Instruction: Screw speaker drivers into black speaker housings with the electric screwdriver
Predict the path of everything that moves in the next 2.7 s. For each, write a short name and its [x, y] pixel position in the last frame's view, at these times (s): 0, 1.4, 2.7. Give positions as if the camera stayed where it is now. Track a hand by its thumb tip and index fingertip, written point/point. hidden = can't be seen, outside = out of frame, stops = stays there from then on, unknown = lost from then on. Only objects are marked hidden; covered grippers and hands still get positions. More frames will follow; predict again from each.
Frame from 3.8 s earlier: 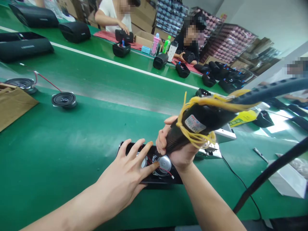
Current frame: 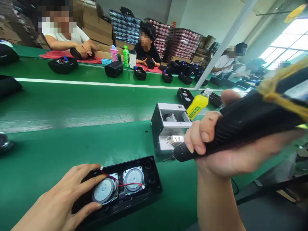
black electric screwdriver with yellow rubber bands: [245, 122] [104, 120] [80, 132]

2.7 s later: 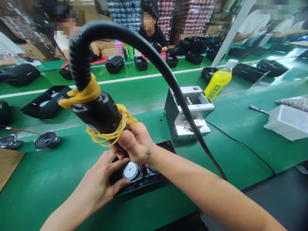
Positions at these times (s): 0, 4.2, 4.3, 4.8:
black electric screwdriver with yellow rubber bands: [103, 119] outside [291, 63] [22, 115]
left hand: [125, 174]/[131, 159] [115, 192]/[119, 167] [118, 196]/[121, 168] [121, 192]/[125, 173]

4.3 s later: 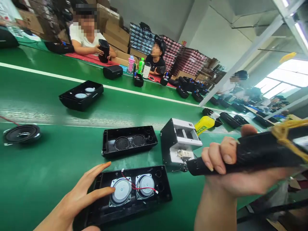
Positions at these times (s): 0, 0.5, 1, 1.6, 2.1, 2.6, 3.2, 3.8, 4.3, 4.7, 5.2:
black electric screwdriver with yellow rubber bands: [255, 153] [119, 148] [111, 144] [114, 144] [108, 153] [129, 144] [257, 146] [247, 142] [262, 160] [235, 181] [211, 173]
left hand: [100, 222]/[111, 187] [104, 216]/[116, 193] [106, 218]/[117, 194] [107, 218]/[117, 194] [105, 216]/[117, 192] [101, 213]/[116, 195] [130, 209]/[148, 183] [132, 200]/[148, 182] [140, 201]/[143, 200] [140, 193]/[148, 193] [142, 216]/[151, 189]
right hand: outside/[248, 127] [135, 157]/[110, 129] [118, 149]/[102, 134] [123, 149]/[103, 136] [111, 162]/[97, 150] [145, 152]/[116, 138] [290, 158]/[235, 134] [273, 154]/[223, 134] [301, 171]/[242, 141] [278, 183]/[231, 159] [233, 183]/[195, 157]

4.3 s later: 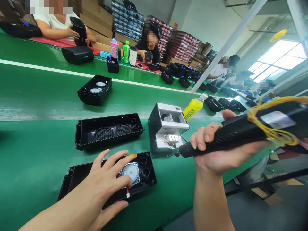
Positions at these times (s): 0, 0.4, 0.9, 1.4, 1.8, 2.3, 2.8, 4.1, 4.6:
black electric screwdriver with yellow rubber bands: [243, 130] [210, 156] [187, 152] [181, 165] [176, 181] [220, 152] [222, 114] [132, 176] [120, 180]
left hand: [121, 191]/[124, 189] [119, 183]/[129, 182] [123, 205]/[133, 177] [121, 196]/[132, 178] [123, 200]/[131, 181] [113, 197]/[131, 176] [108, 194]/[128, 174] [109, 207]/[125, 177] [110, 207]/[125, 177]
right hand: [283, 136]/[223, 113] [256, 151]/[206, 131] [208, 159]/[171, 137] [194, 171]/[161, 153] [171, 182]/[157, 170] [272, 162]/[224, 128] [243, 115]/[205, 107] [157, 183]/[129, 148] [131, 183]/[117, 159]

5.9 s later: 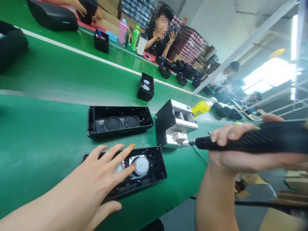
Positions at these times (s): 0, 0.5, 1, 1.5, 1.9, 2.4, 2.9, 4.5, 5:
black electric screwdriver with yellow rubber bands: [257, 139] [244, 124] [259, 143] [196, 169] [172, 166] [164, 167] [169, 193] [247, 128] [262, 155]
left hand: [117, 194]/[138, 167] [102, 190]/[126, 166] [93, 194]/[121, 171] [95, 200]/[121, 168] [96, 205]/[122, 170] [97, 203]/[121, 169] [99, 203]/[117, 173] unknown
right hand: outside/[254, 122] [276, 130]/[228, 114] outside/[251, 119] [226, 158]/[226, 133] [207, 178]/[167, 141] [194, 185]/[159, 144] [168, 182]/[144, 172] [280, 139]/[228, 116] outside/[267, 123]

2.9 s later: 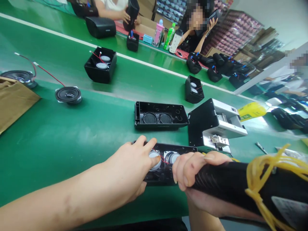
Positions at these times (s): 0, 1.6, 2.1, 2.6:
black electric screwdriver with yellow rubber bands: [243, 186] outside outside hidden
right hand: [236, 176]/[209, 161] outside unknown

